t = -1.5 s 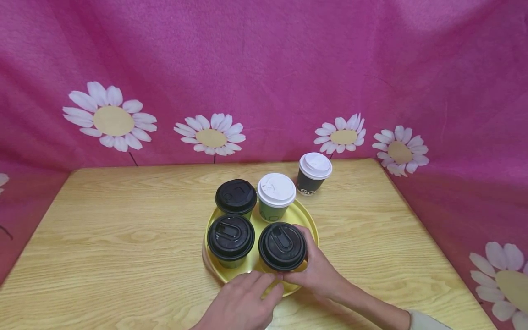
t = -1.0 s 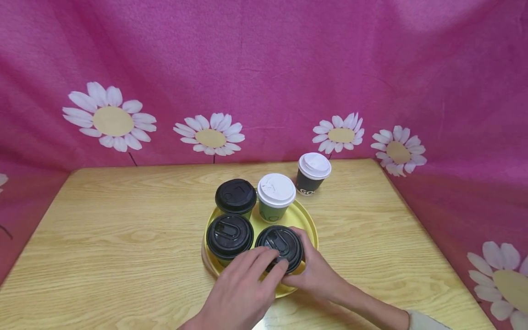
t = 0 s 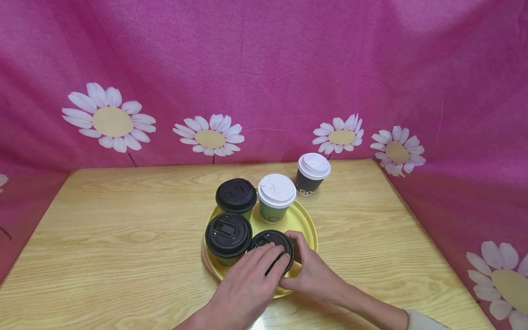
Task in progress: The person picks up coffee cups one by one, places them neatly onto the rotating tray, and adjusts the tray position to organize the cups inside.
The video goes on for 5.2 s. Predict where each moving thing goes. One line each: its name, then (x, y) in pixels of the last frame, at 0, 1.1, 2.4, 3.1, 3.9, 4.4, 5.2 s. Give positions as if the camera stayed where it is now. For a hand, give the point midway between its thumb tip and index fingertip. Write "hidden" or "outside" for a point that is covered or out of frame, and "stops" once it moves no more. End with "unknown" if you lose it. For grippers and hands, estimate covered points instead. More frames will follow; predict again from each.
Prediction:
coffee cup with glossy black lid: (271, 255) (272, 255) (271, 255) (267, 255) (260, 254) (257, 254) (252, 253)
left hand: (283, 261) (284, 262) (284, 261) (278, 262) (273, 261) (269, 264) (262, 265)
right hand: (280, 254) (293, 245) (303, 262) (300, 267) (294, 276) (290, 280) (286, 285)

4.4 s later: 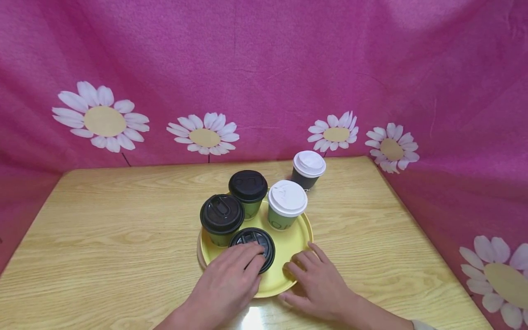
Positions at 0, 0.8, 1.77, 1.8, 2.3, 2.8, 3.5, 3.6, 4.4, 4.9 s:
coffee cup with glossy black lid: (252, 252) (248, 251) (245, 251) (245, 251) (242, 251) (240, 252) (238, 251) stops
left hand: (265, 263) (257, 263) (250, 262) (250, 262) (248, 263) (246, 263) (255, 266) (259, 273) (269, 293) (267, 290)
right hand: (286, 278) (282, 283) stops

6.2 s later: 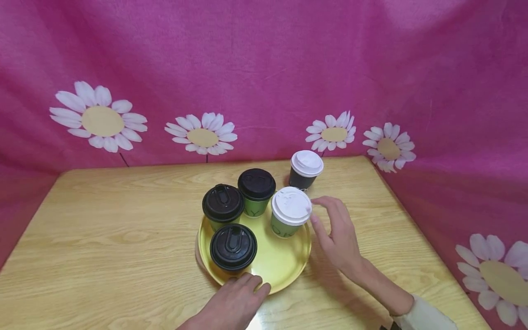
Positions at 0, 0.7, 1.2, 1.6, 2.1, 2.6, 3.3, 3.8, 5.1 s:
black coffee cup with white lid: (305, 171) (305, 171) (305, 171) (305, 171) (305, 170) (306, 171) (313, 173) (321, 174) (344, 189)
right hand: (314, 207) (319, 182) (312, 176) (308, 174) (306, 171) (306, 170) (314, 171) (322, 172) (343, 188)

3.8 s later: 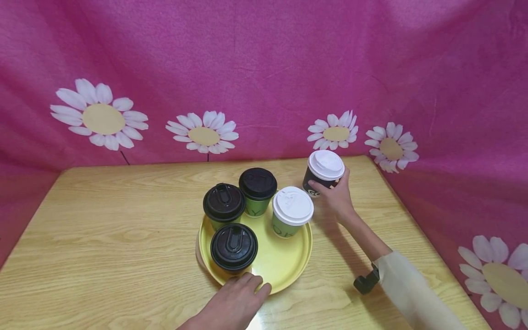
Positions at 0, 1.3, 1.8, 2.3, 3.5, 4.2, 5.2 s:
black coffee cup with white lid: (323, 174) (346, 190) (351, 202) (338, 220) (301, 247) (288, 251) (281, 250)
right hand: (324, 172) (345, 189) (348, 200) (336, 218) (303, 242) (289, 248) (282, 247)

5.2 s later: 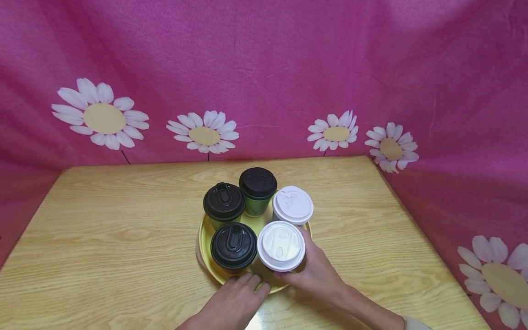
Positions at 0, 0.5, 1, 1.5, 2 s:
left hand: (262, 292) (263, 292) (262, 291) (273, 287) unknown

